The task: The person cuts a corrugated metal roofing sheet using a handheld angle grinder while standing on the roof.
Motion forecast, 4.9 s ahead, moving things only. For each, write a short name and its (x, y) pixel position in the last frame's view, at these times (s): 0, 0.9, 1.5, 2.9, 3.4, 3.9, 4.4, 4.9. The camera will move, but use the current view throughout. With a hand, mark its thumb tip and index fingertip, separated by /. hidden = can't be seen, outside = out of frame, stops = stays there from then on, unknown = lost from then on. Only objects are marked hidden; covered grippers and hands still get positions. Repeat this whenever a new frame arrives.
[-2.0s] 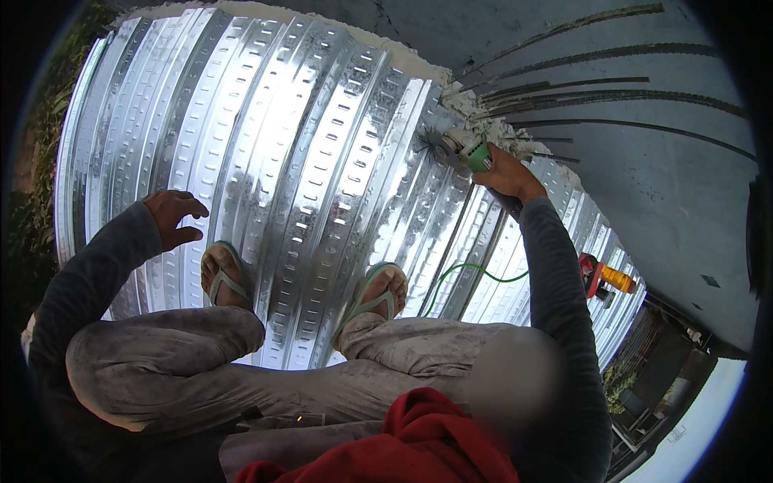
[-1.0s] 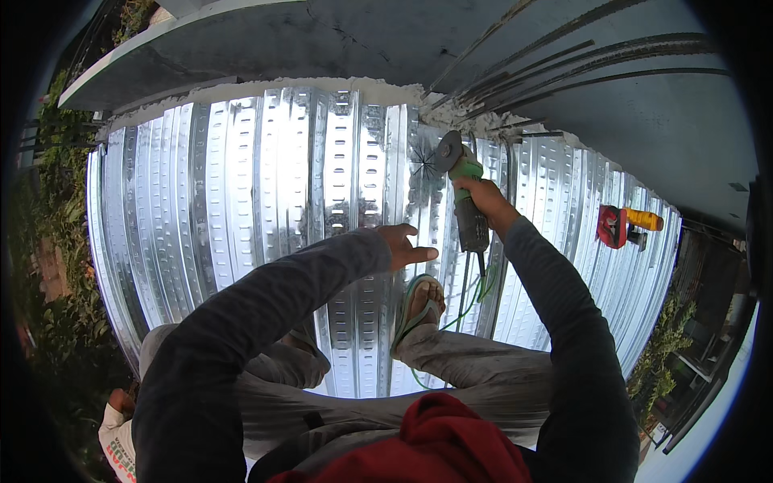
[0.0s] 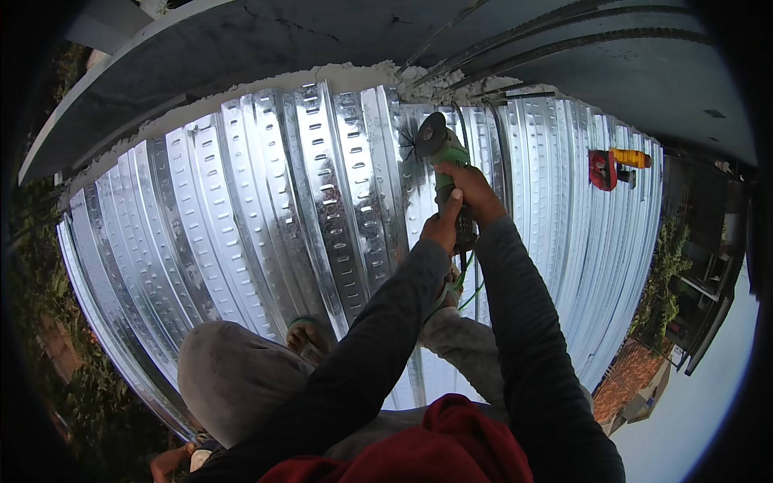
green angle grinder: (449, 167) (450, 163) (447, 161) (453, 125) (448, 124) stops
left hand: (453, 190)/(461, 216) (453, 186)/(467, 210) (450, 185)/(465, 209) (289, 298)/(271, 283) (271, 346)/(258, 331) (272, 341)/(258, 326) stops
right hand: (439, 165)/(439, 176) (440, 165)/(441, 174) (438, 164)/(440, 173) (461, 146)/(457, 113) (458, 143)/(450, 106) stops

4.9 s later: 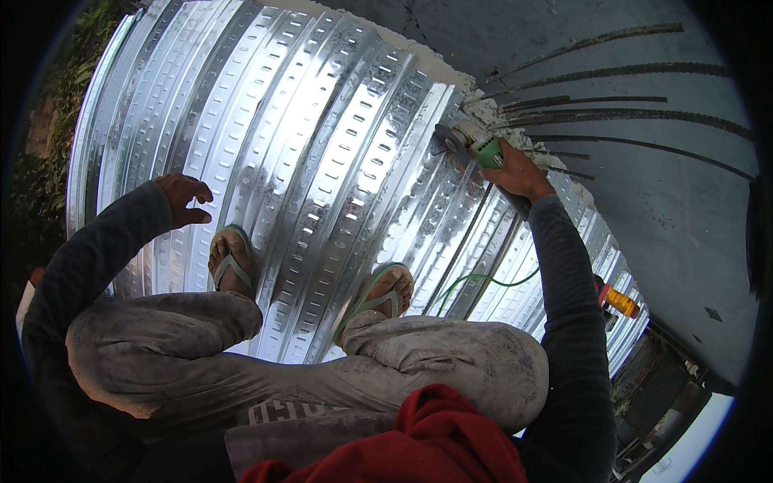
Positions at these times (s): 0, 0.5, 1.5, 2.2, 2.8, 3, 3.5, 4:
green angle grinder: (489, 155) (513, 176) (454, 186) (447, 180) (447, 181) (445, 180) (444, 177) (450, 182)
left hand: (204, 220)/(205, 199) (239, 228)/(244, 203) (460, 210)/(427, 221) (456, 203)/(419, 216) (457, 202)/(420, 218) (453, 201)/(419, 216) (450, 197)/(417, 210) (458, 200)/(421, 210)
right hand: (488, 174)/(499, 141) (501, 187)/(510, 165) (463, 177)/(448, 183) (457, 172)/(443, 179) (455, 173)/(442, 177) (455, 172)/(443, 173) (456, 168)/(444, 170) (462, 173)/(449, 177)

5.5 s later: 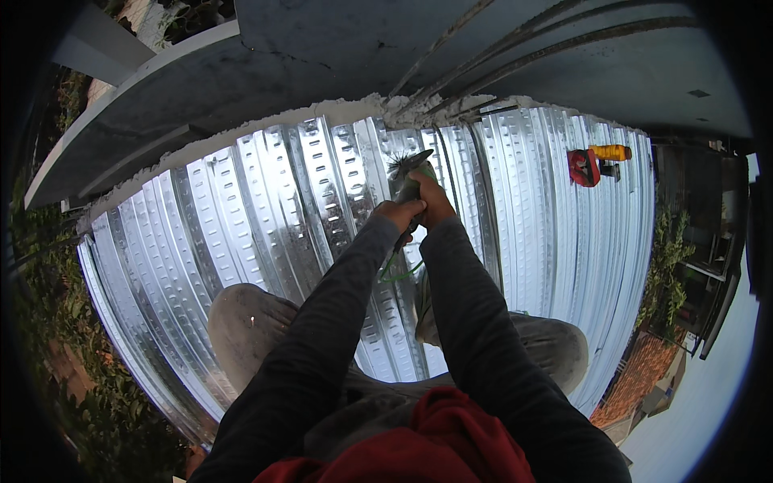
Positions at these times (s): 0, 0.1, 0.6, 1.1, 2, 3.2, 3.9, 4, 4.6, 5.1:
green angle grinder: (412, 188) (419, 190) (476, 169) (414, 210) (399, 206) (403, 202) (404, 203) (406, 202) (434, 193) (432, 196)
left hand: (425, 203)/(411, 225) (432, 206)/(415, 227) (434, 281)/(420, 251) (429, 229)/(417, 248) (408, 230)/(399, 247) (412, 219)/(400, 236) (413, 220)/(394, 242) (415, 224)/(392, 240) (455, 232)/(452, 235) (454, 237)/(442, 244)
right hand: (415, 173)/(408, 178) (424, 174)/(417, 181) (465, 175)/(466, 171) (415, 192)/(409, 201) (403, 190)/(397, 198) (406, 183)/(400, 189) (406, 184)/(399, 190) (410, 184)/(404, 191) (426, 196)/(434, 202) (424, 200)/(434, 206)

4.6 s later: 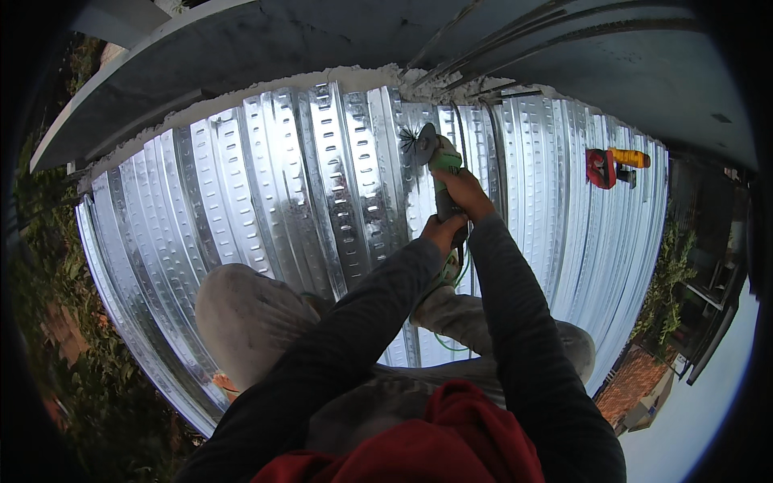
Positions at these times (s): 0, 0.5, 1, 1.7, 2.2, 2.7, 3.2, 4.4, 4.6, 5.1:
green angle grinder: (444, 171) (441, 174) (439, 173) (440, 170) (439, 170) (518, 177) (532, 231) (556, 269) (552, 277) (555, 241)
left hand: (462, 214)/(459, 217) (461, 219)/(447, 226) (460, 219)/(446, 226) (457, 216)/(455, 226) (463, 214)/(452, 223) (478, 263)/(466, 246) (488, 285)/(482, 253) (446, 297)/(454, 274) (367, 293)/(373, 267) (342, 288)/(341, 262)
right hand: (436, 173)/(443, 181) (433, 177)/(443, 185) (431, 177)/(442, 185) (432, 172)/(438, 181) (435, 172)/(439, 181) (505, 182)/(513, 177) (522, 222)/(505, 220) (533, 272)/(543, 270) (530, 278)/(541, 275) (533, 246)/(548, 240)

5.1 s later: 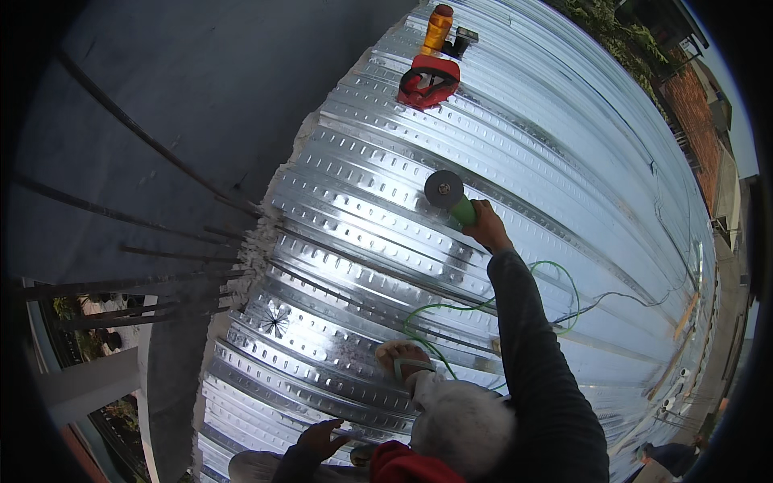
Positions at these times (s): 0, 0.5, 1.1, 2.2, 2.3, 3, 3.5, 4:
left hand: (351, 440)/(341, 421) (356, 440)/(345, 422) (459, 454)/(447, 445) unknown
right hand: (464, 230)/(470, 204) (457, 222)/(457, 196) (440, 319)/(444, 298) outside outside outside (600, 230)/(590, 208) (594, 478)/(592, 462)

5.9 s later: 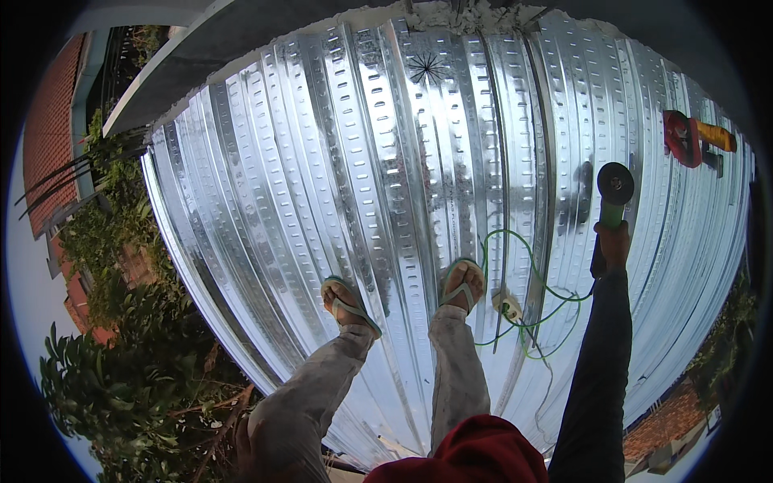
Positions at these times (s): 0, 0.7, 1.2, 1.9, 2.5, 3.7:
green angle grinder: (610, 217) (466, 410) (425, 473) (441, 161) (478, 39) (469, 84)
right hand: (597, 227)/(610, 225) (453, 359)/(466, 332) (454, 343)/(456, 325) (439, 180)/(469, 168) (480, 56)/(480, 27) (459, 87)/(480, 92)

